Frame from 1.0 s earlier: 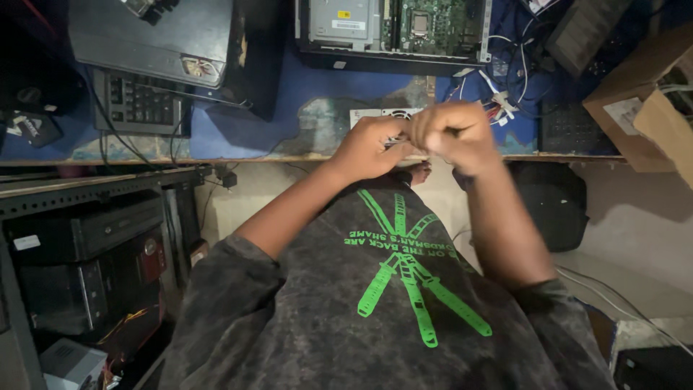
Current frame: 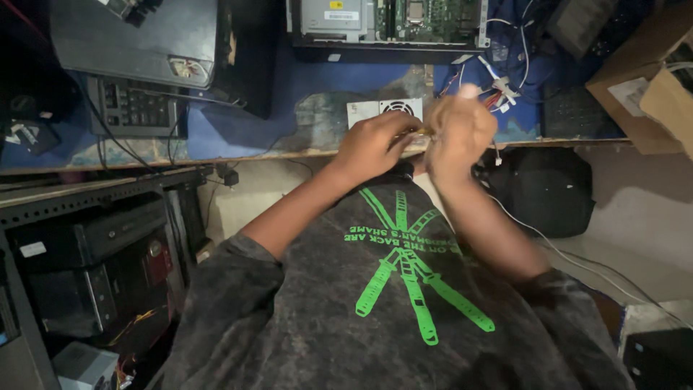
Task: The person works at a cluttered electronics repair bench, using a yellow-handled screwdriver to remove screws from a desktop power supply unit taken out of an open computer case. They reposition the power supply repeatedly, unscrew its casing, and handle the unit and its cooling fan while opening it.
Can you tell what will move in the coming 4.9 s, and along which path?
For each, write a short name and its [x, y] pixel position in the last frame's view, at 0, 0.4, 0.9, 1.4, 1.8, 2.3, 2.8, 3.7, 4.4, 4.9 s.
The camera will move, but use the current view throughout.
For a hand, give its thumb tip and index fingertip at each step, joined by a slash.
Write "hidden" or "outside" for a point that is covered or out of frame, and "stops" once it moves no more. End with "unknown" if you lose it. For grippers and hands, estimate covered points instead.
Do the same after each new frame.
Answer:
yellow-handled screwdriver: [429, 130] [438, 128] hidden hidden hidden hidden hidden [428, 130] [441, 135] [443, 141]
left hand: [412, 138]/[414, 126] [410, 137]/[410, 125] [410, 139]/[412, 133] [412, 140]/[413, 131] [414, 133]/[419, 126] [409, 135]/[414, 131] [409, 145]/[416, 140] [409, 141]/[420, 130] [419, 146]/[424, 130] [384, 121]/[391, 96]
right hand: [474, 90]/[452, 133] [418, 151]/[425, 154] [431, 96]/[423, 127] [443, 103]/[420, 131] [437, 67]/[433, 115] [411, 119]/[443, 145] [443, 140]/[428, 166] [423, 138]/[448, 118] [431, 134]/[480, 141] [426, 132]/[464, 149]

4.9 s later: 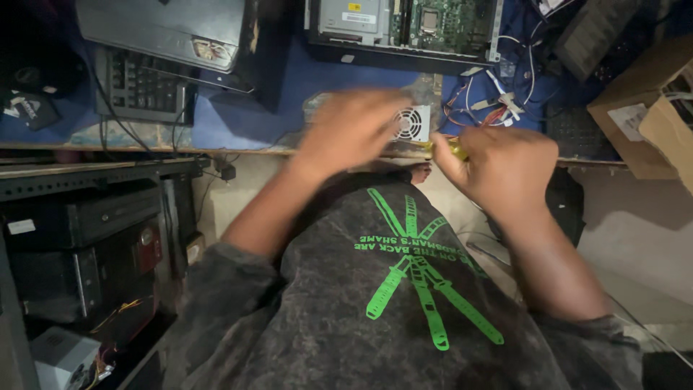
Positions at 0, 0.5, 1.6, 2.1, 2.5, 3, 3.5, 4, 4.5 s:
yellow-handled screwdriver: [453, 146] [451, 149] [543, 195] [559, 197] [545, 194] [534, 194] [521, 213] [495, 216] [484, 206]
left hand: [395, 123]/[404, 99] outside [295, 38]/[293, 33] [371, 142]/[374, 135] [372, 143]/[380, 134] [374, 138]/[379, 129] [397, 147]/[403, 143] [409, 158]/[411, 158] [409, 158]/[412, 156]
right hand: [436, 137]/[473, 156] [433, 151]/[449, 131] [601, 199]/[598, 204] [638, 207]/[633, 213] [619, 206]/[615, 212] [603, 208]/[597, 210] [580, 236]/[576, 240] [523, 236]/[531, 235] [492, 228]/[505, 223]

